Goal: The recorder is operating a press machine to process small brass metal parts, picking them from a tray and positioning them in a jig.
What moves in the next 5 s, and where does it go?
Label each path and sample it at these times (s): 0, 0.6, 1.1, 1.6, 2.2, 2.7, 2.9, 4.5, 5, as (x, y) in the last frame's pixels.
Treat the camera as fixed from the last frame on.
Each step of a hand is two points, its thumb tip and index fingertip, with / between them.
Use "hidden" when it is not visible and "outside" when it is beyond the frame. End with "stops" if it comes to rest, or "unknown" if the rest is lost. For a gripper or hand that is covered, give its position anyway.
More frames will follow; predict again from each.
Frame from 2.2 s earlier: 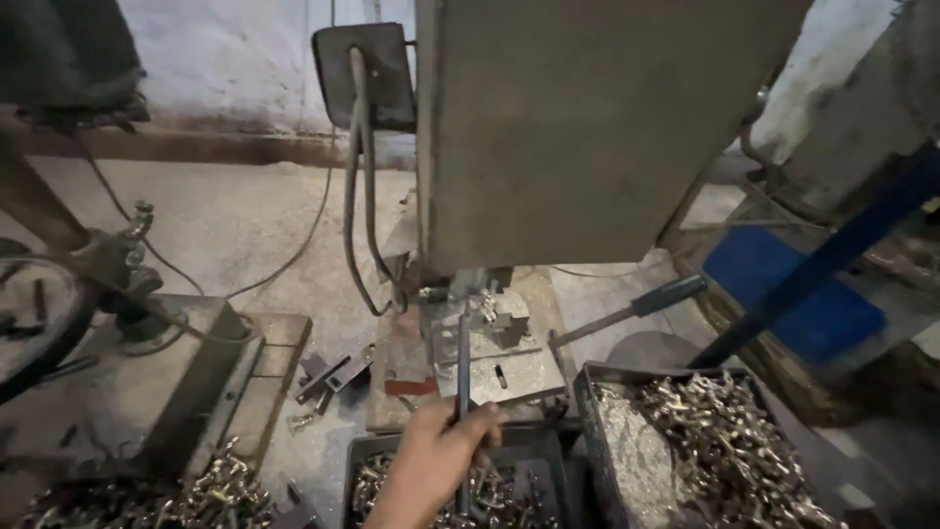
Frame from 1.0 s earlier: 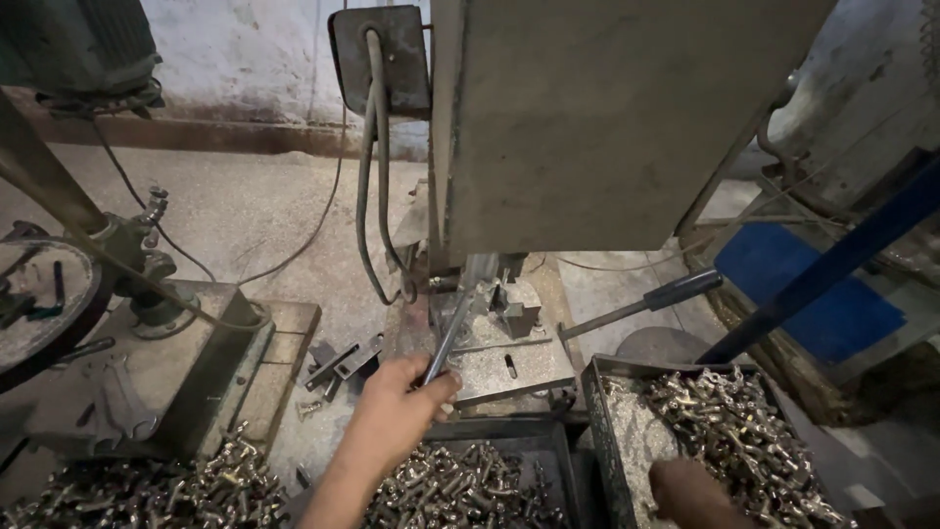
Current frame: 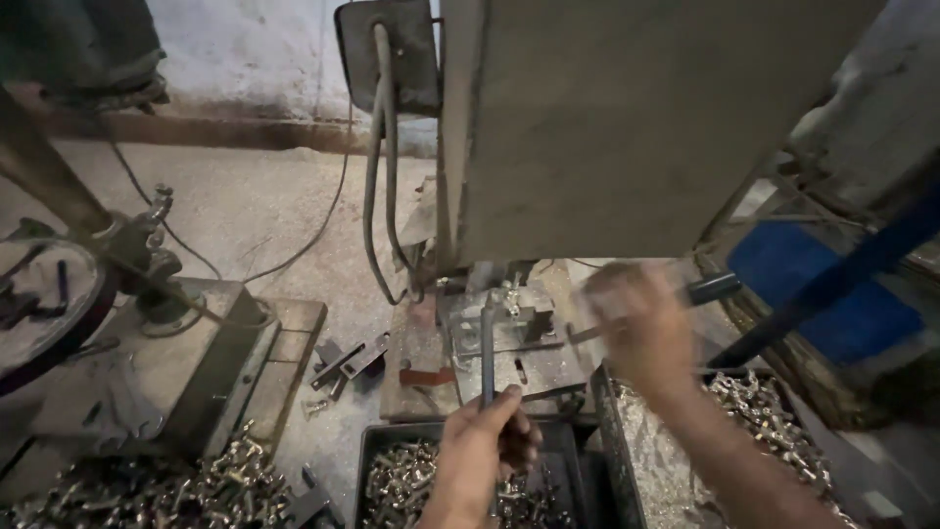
steel clamp lever rod: (488, 400) (485, 403) (481, 398) (457, 387) (443, 377) (454, 383) (489, 404) (438, 379) (442, 379)
press lever with dark grip: (658, 306) (652, 340) (658, 310) stops
small brass part: hidden hidden hidden hidden (628, 380) (505, 294) (514, 303) hidden (452, 463)
left hand: (514, 393)/(519, 423) (504, 384)/(507, 418) (505, 391)/(510, 418) (477, 408)/(482, 415) (462, 390)/(467, 395) (479, 391)/(480, 403) (512, 389)/(510, 430) (460, 393)/(461, 401) (463, 389)/(469, 395)
right hand: (599, 298)/(599, 278) (689, 322)/(687, 325) (707, 343)/(709, 333) outside (649, 406)/(647, 389) (504, 326)/(510, 308) (616, 308)/(619, 281) unknown

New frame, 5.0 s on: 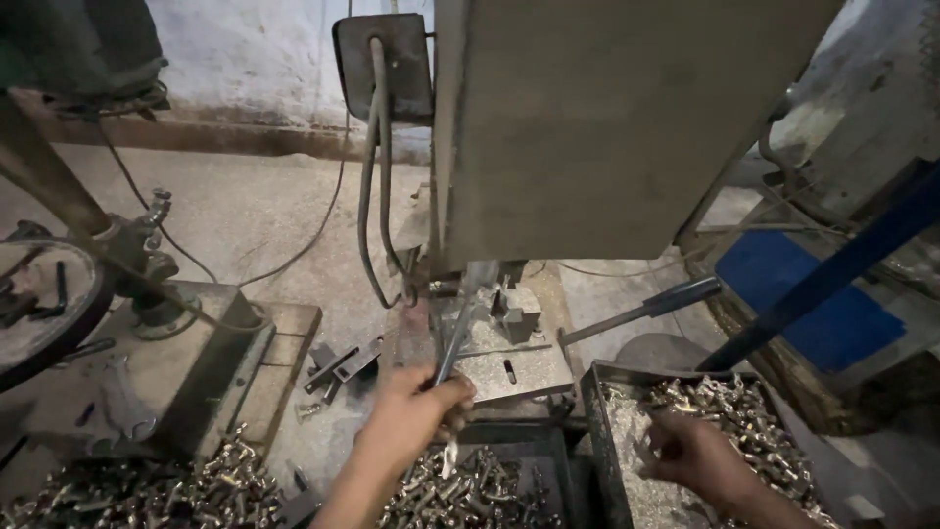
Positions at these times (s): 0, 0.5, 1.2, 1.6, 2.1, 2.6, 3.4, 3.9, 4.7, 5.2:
steel clamp lever rod: (441, 378) (434, 378) (439, 378) (476, 402) (474, 403) (475, 399) (426, 380) (431, 379) stops
press lever with dark grip: (642, 310) (642, 310) (642, 310) (642, 310) (646, 333) (644, 334) (636, 313) stops
small brass part: (646, 450) (501, 310) (501, 307) (503, 300) (503, 300) (503, 300) hidden hidden hidden hidden
small brass part: hidden hidden hidden hidden hidden hidden hidden (588, 368) (485, 308) (490, 305)
left hand: (461, 387)/(466, 394) (455, 386)/(457, 390) (459, 378)/(461, 394) (503, 389)/(499, 425) (491, 376)/(491, 416) (492, 375)/(494, 412) (446, 386)/(448, 392) (452, 385)/(458, 390) (450, 377)/(456, 393) (454, 390)/(454, 406)
right hand: (643, 475)/(654, 447) (499, 346)/(511, 329) (503, 386)/(497, 334) (538, 354)/(538, 330) (673, 318)/(680, 306) (685, 311)/(687, 308) outside (598, 392)/(592, 379) (491, 367)/(495, 353) (487, 387)/(494, 338)

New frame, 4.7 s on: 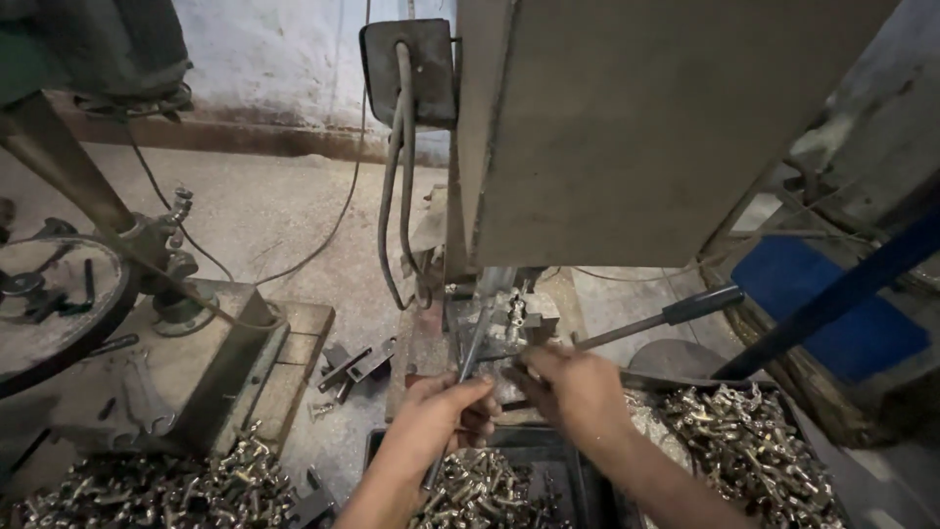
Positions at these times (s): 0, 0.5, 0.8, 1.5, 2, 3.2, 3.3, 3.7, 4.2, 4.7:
steel clamp lever rod: (461, 385) (463, 386) (498, 409) (496, 407) (498, 405) (456, 385) (458, 385) (445, 383) (506, 410) (501, 403)
press lever with dark grip: (661, 319) (661, 319) (661, 319) (661, 352) (665, 321) (665, 321) (665, 321) (665, 321) (665, 321) (663, 346)
small brass part: hidden hidden hidden hidden hidden hidden (633, 419) (519, 333) (531, 305) (531, 305)
left hand: (480, 381)/(486, 398) (483, 394)/(483, 410) (522, 391)/(524, 432) (513, 382)/(516, 424) (522, 389)/(530, 428) (476, 393)/(486, 404) (477, 392)/(487, 405) (468, 390)/(469, 396) (524, 388)/(523, 431) (518, 378)/(520, 419)
right hand: (522, 372)/(526, 358) (518, 392)/(524, 343) (561, 355)/(559, 331) (694, 331)/(694, 331) (733, 344)/(729, 339) (654, 465)/(665, 458) (632, 438)/(648, 435) (526, 354)/(529, 335) (662, 300)/(682, 268) (697, 331)/(703, 329)

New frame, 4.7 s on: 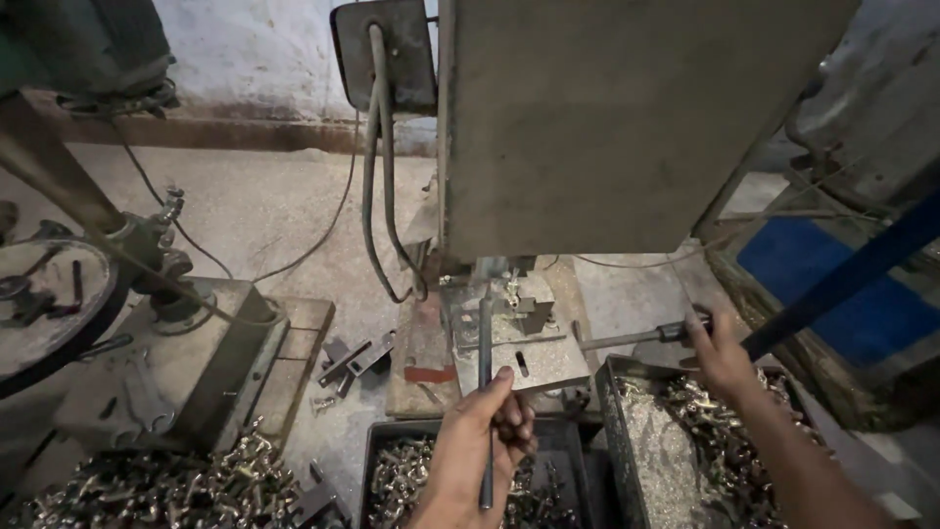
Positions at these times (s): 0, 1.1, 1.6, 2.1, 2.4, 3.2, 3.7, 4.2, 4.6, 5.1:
steel clamp lever rod: (485, 397) (444, 373) (450, 373) (492, 403) (493, 399) (489, 394) (452, 377) (452, 377) (452, 378) (438, 379)
press lever with dark grip: (656, 335) (664, 305) (664, 305) (664, 305) (667, 320) (662, 310) stops
small brass part: hidden hidden (548, 344) (519, 295) (519, 295) (519, 295) (519, 295) (519, 295) (519, 295) hidden
small brass part: hidden hidden hidden hidden hidden hidden hidden hidden (686, 423) (506, 308)
left hand: (502, 372)/(504, 413) (460, 387)/(469, 391) (471, 386)/(481, 393) (517, 387)/(529, 416) (511, 379)/(517, 409) (511, 382)/(520, 410) (472, 393)/(479, 391) (472, 388)/(480, 391) (474, 388)/(481, 389) (462, 389)/(466, 387)
right hand: (691, 319)/(698, 316) (755, 490)/(744, 461) (557, 377)/(550, 358) (598, 302)/(615, 290) (703, 297)/(711, 295) (732, 352)/(744, 334) (808, 491)/(804, 476) (820, 488)/(822, 476) (693, 436)/(698, 435) (516, 346)/(504, 333)

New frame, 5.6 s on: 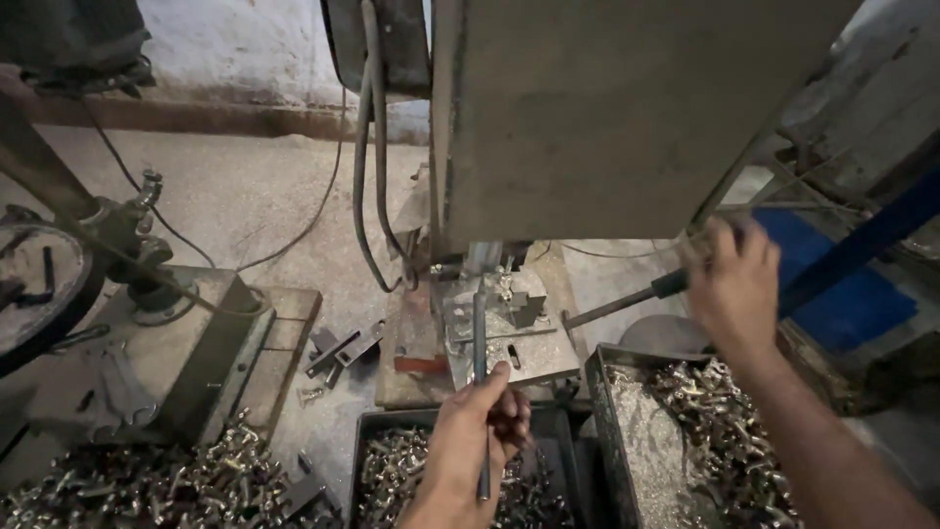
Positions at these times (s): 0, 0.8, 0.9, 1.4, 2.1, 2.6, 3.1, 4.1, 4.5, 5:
steel clamp lever rod: (480, 389) (483, 388) (484, 387) (451, 365) (444, 367) (450, 369) (466, 374) (482, 392) (480, 386) (438, 362)
press lever with dark grip: (652, 291) (661, 318) (664, 299) (664, 299) (664, 299) (664, 299) (664, 299) (653, 328) (657, 296) (657, 296)
small brass part: hidden hidden hidden hidden hidden (529, 334) (507, 284) stops
left hand: (499, 368)/(502, 407) (504, 370)/(510, 406) (508, 374)/(515, 410) (470, 379)/(467, 384) (464, 378)/(468, 384) (471, 379)/(468, 386) (498, 381)/(504, 406) (503, 373)/(507, 409) (505, 389)/(510, 420) (454, 376)/(458, 380)
right hand: (677, 259)/(700, 234) (715, 296)/(714, 300) (734, 317)/(731, 312) (755, 513)/(748, 494) (726, 516)/(726, 494) (546, 367)/(550, 351) (515, 319)/(542, 311) (688, 311)/(692, 315) (693, 482)/(688, 471) (683, 493)/(686, 489)

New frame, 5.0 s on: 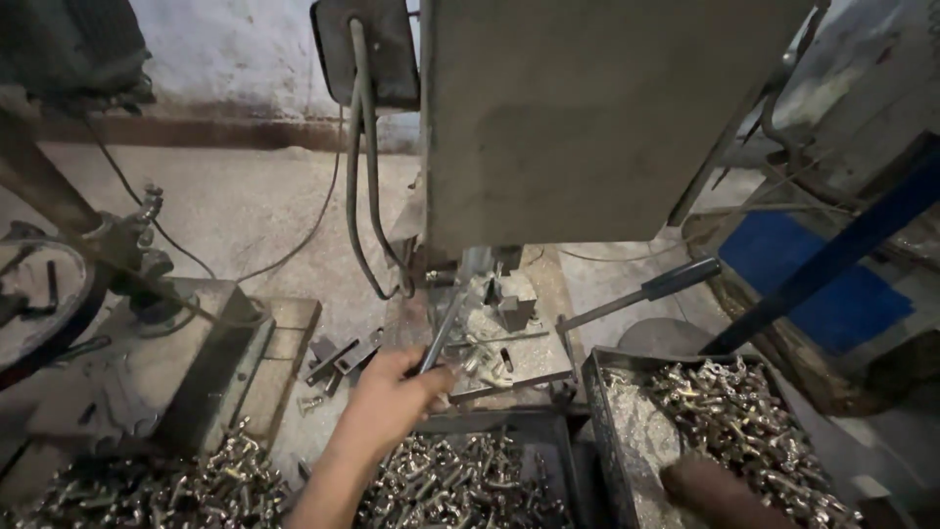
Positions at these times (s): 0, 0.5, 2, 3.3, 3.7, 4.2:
steel clamp lever rod: (429, 363) (432, 367) (475, 386) (430, 367) (474, 392) (473, 386)
press lever with dark grip: (640, 294) (640, 294) (640, 294) (640, 294) (632, 300) (640, 321)
small brass part: hidden (490, 302) (503, 284) (503, 284) hidden hidden
small brass part: hidden hidden hidden (490, 307) (496, 287) (496, 287)
left hand: (444, 376)/(448, 381) (452, 376)/(455, 380) (499, 375)/(510, 398) (453, 375)/(458, 370) (491, 366)/(498, 401) (489, 365)/(494, 400)
right hand: (673, 492)/(676, 487) (500, 337)/(506, 320) (704, 390)/(704, 389) (505, 339)/(509, 326) (610, 267)/(631, 251) (656, 302)/(661, 298)

